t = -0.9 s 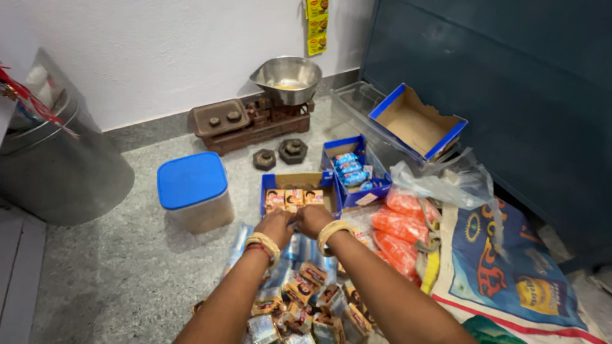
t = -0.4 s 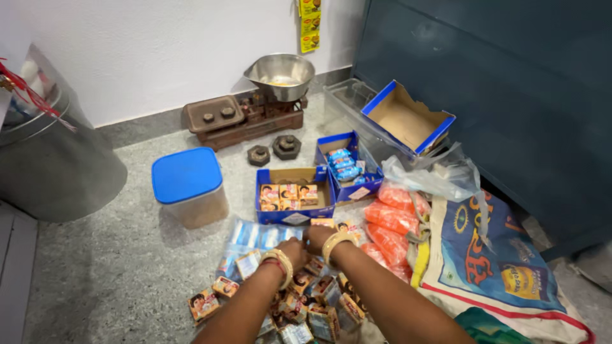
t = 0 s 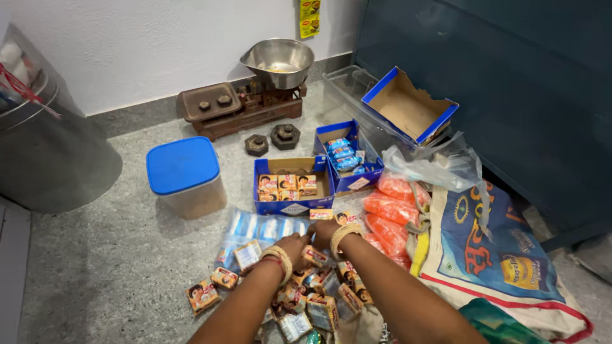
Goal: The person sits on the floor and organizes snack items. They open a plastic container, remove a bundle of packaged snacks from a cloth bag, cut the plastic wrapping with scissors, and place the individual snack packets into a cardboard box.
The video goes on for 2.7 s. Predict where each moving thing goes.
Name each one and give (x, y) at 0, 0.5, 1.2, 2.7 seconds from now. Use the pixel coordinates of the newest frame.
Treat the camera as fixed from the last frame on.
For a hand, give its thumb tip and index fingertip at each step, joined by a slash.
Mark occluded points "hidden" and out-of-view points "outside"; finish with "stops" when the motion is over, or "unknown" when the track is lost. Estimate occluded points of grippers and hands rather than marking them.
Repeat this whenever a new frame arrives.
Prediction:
small orange biscuit packet: (315, 256) (302, 223) (301, 161) (304, 180)
left hand: (310, 267)/(309, 238) (308, 229)/(299, 228) (273, 171)/(271, 168) (298, 201)/(299, 201)
right hand: (316, 246)/(310, 240) (306, 218)/(302, 220) (300, 163)/(303, 161) (305, 200)/(306, 190)

